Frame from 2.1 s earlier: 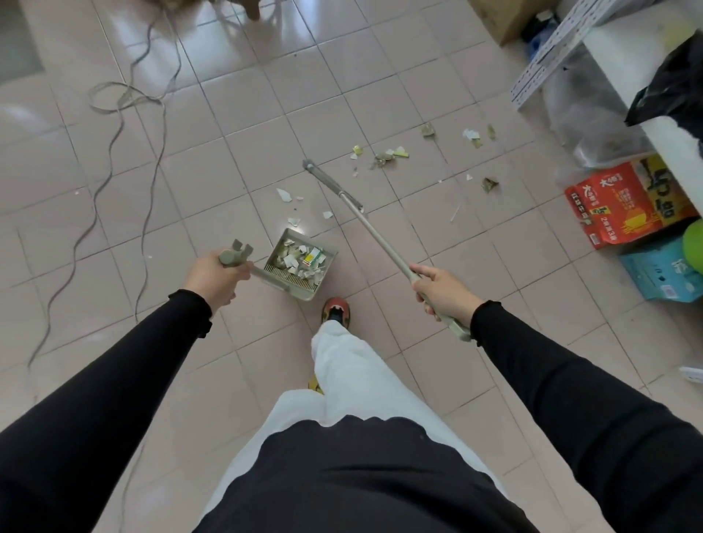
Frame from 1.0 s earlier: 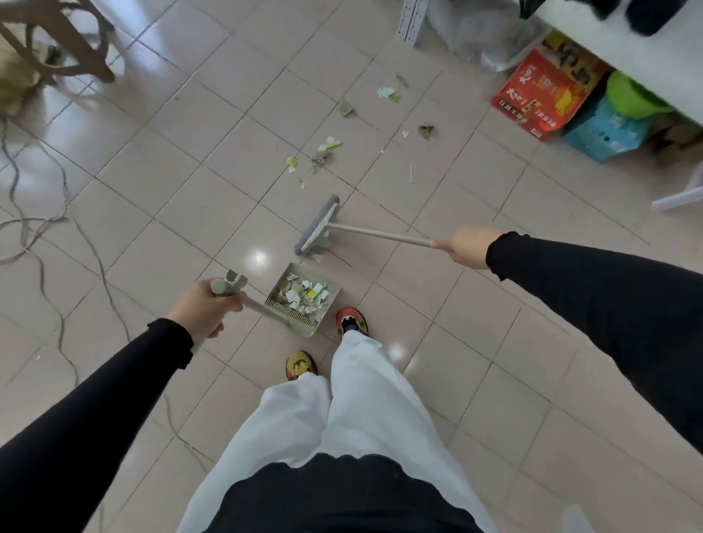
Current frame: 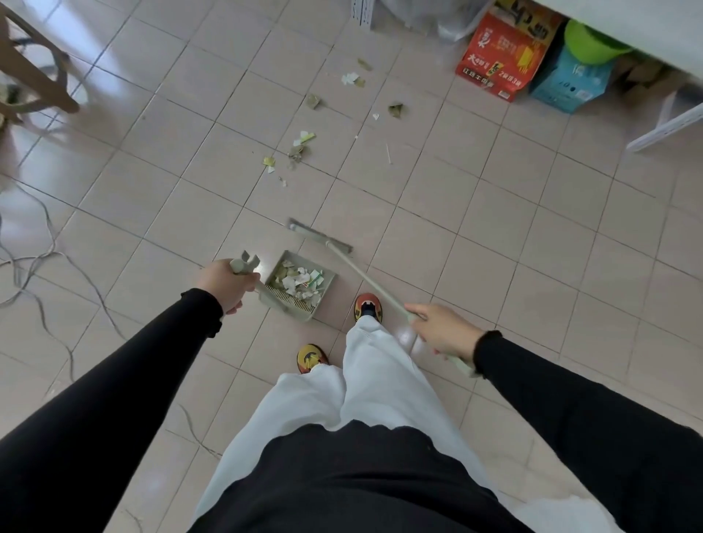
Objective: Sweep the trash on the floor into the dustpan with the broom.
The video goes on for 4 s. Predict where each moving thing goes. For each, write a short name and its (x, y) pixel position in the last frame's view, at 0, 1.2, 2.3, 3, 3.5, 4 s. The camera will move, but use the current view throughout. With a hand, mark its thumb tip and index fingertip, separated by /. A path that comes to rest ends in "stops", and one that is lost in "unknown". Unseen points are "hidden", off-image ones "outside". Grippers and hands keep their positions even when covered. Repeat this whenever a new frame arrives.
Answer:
grey-green broom: (362, 275) (321, 263) (321, 87) (351, 110) (299, 152) (293, 139)
long-handled grey-green dustpan: (294, 288) (268, 267) (277, 139) (258, 142) (237, 142) (229, 146)
pile of paper scraps: (301, 281) (274, 262) (282, 134) (263, 137) (242, 138) (235, 141)
left hand: (254, 274)/(253, 277) (231, 259)/(230, 260) (234, 139)/(236, 140) (207, 123)/(209, 127) (196, 107)/(197, 111) (190, 118)/(189, 122)
right hand: (417, 318)/(402, 309) (382, 313)/(370, 295) (378, 105)/(373, 112) (370, 147)/(367, 144) (332, 184)/(321, 189) (319, 182)/(310, 188)

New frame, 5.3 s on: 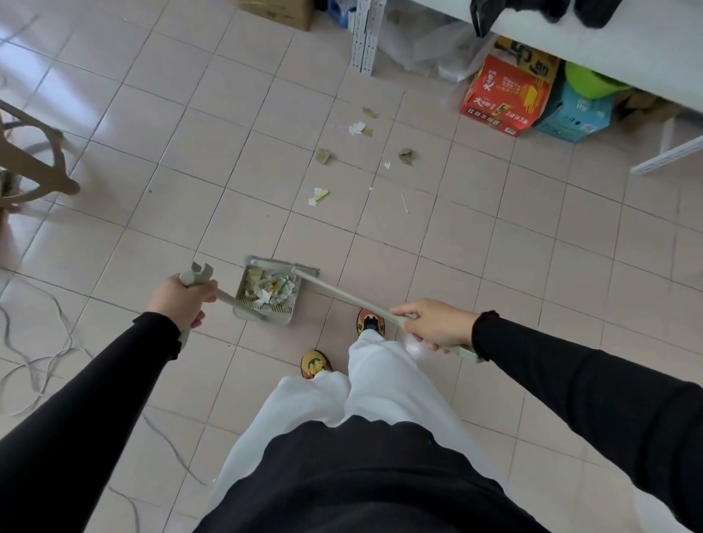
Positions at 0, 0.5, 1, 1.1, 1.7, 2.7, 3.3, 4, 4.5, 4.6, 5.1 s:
grey-green broom: (346, 296) (378, 189) (406, 175) (419, 176) (398, 197) (369, 95) (460, 96) (446, 93) (484, 135) (479, 146) (458, 213)
long-handled grey-green dustpan: (266, 295) (319, 224) (347, 182) (346, 179) (337, 187) (342, 158) (394, 131) (425, 137) (410, 185) (407, 190) (397, 214)
pile of paper scraps: (270, 288) (323, 217) (351, 177) (351, 175) (339, 185) (345, 153) (397, 126) (429, 132) (413, 180) (411, 185) (402, 210)
left hand: (212, 284)/(210, 284) (273, 211)/(271, 213) (308, 163)/(304, 170) (308, 163)/(307, 168) (300, 180)/(299, 183) (309, 170)/(309, 176) (362, 145)/(363, 147) (388, 160)/(393, 155) (374, 194)/(370, 195) (374, 194)/(368, 197) (369, 200)/(365, 202)
right hand: (409, 322)/(388, 311) (418, 220)/(402, 212) (449, 185)/(431, 190) (474, 184)/(451, 186) (449, 210)/(430, 212) (409, 120)/(398, 120) (539, 116)/(518, 115) (494, 112)/(480, 119) (556, 165)/(535, 160) (533, 178)/(514, 174) (519, 242)/(498, 233)

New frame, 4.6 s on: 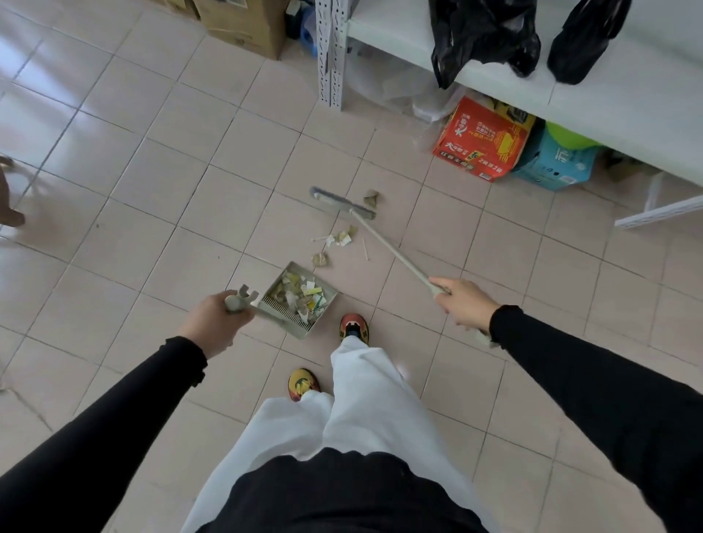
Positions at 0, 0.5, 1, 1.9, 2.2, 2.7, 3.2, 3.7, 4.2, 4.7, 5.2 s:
grey-green broom: (390, 247) (341, 342) (396, 277) (370, 277) (364, 349) (345, 343) (370, 330) (455, 188) (466, 222) (454, 226) (502, 290)
long-handled grey-green dustpan: (294, 302) (284, 326) (292, 333) (298, 338) (293, 342) (291, 346) (303, 324) (389, 243) (420, 229) (416, 249) (418, 280)
pile of paper scraps: (300, 296) (290, 322) (298, 328) (303, 333) (299, 336) (298, 339) (307, 319) (393, 239) (424, 224) (419, 244) (421, 275)
left hand: (249, 312)/(246, 311) (248, 314)/(247, 312) (253, 323)/(254, 319) (260, 325)/(258, 325) (259, 322)/(257, 323) (256, 332)/(255, 333) (266, 329)/(267, 327) (354, 249)/(353, 246) (386, 224)/(387, 221) (382, 245)/(384, 243) (391, 283)/(388, 281)
right hand: (443, 294)/(428, 281) (405, 384)/(382, 371) (422, 327)/(416, 317) (398, 328)/(389, 315) (416, 378)/(395, 367) (391, 385)/(371, 380) (429, 374)/(414, 352) (491, 216)/(476, 206) (515, 233)/(494, 234) (492, 251)/(476, 248) (570, 323)/(544, 306)

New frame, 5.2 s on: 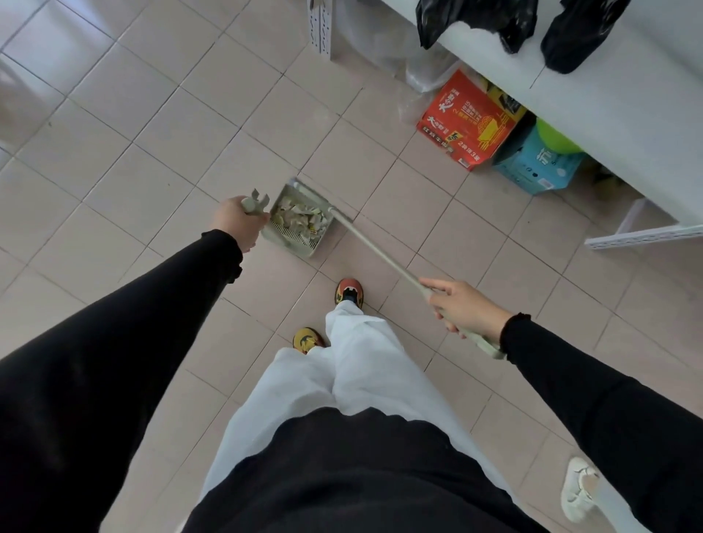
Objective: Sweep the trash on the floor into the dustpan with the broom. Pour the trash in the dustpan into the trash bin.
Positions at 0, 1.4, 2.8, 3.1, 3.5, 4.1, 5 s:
grey-green broom: (379, 251) (478, 341) (609, 393) outside outside outside outside
long-handled grey-green dustpan: (297, 222) (393, 346) (532, 367) (641, 350) outside outside outside
pile of paper scraps: (301, 218) (392, 338) (535, 364) (645, 349) outside outside outside
left hand: (263, 216)/(263, 215) (358, 373)/(359, 368) (500, 377)/(500, 374) (606, 355)/(605, 350) outside outside outside
right hand: (434, 297)/(420, 278) (542, 367)/(512, 348) (645, 451)/(624, 419) outside outside outside outside

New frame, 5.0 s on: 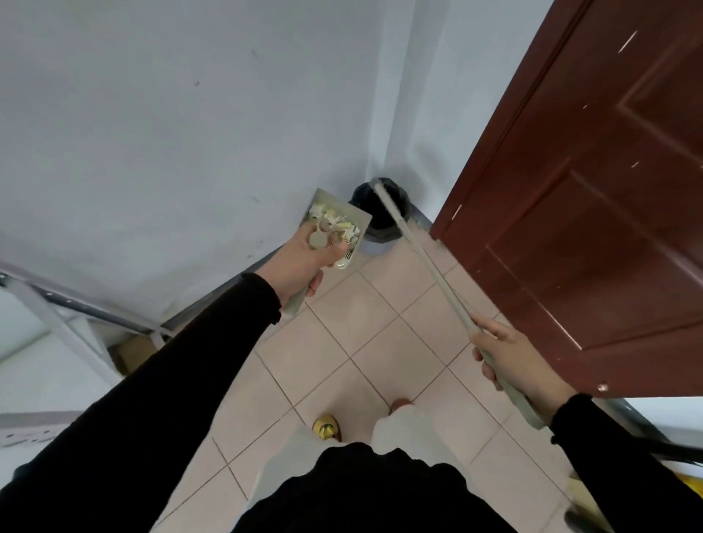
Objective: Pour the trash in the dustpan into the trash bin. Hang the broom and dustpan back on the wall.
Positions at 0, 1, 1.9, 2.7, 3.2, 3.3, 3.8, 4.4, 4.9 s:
grey-green broom: (442, 280) (490, 220) (496, 181) (382, 66) (372, 55) (366, 64) (330, 71) (216, 6) (164, 8)
long-handled grey-green dustpan: (333, 231) (394, 174) (400, 144) (412, 206) (381, 235) (383, 237) (379, 236) (323, 196) (283, 201)
pile of paper scraps: (338, 227) (414, 184) hidden hidden (433, 177) (433, 177) (433, 177) hidden hidden
left hand: (348, 244)/(335, 239) (385, 281)/(391, 272) (380, 195)/(393, 194) (350, 119)/(369, 90) (321, 125)/(360, 109) (329, 125)/(365, 100) (309, 124)/(331, 113) outside (206, 44)/(195, 38)
right hand: (471, 334)/(468, 314) (504, 258)/(497, 245) (508, 212)/(493, 200) outside outside outside outside (254, 124)/(238, 115) (208, 113)/(199, 94)

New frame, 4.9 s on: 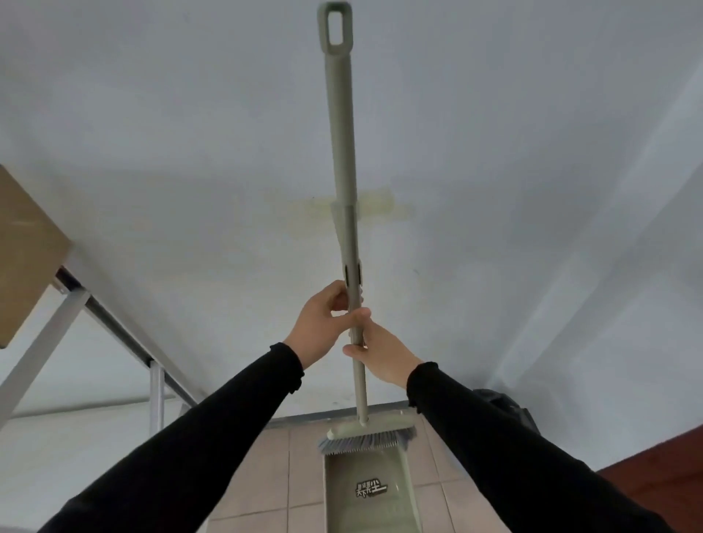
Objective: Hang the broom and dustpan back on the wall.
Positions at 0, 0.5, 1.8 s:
long-handled grey-green dustpan: (368, 478) (374, 413) (366, 391)
left hand: (366, 310)/(361, 299) (365, 297)/(360, 288) (354, 306)/(349, 287)
right hand: (345, 344)/(348, 319) (345, 323)/(348, 310) (356, 327)/(355, 306)

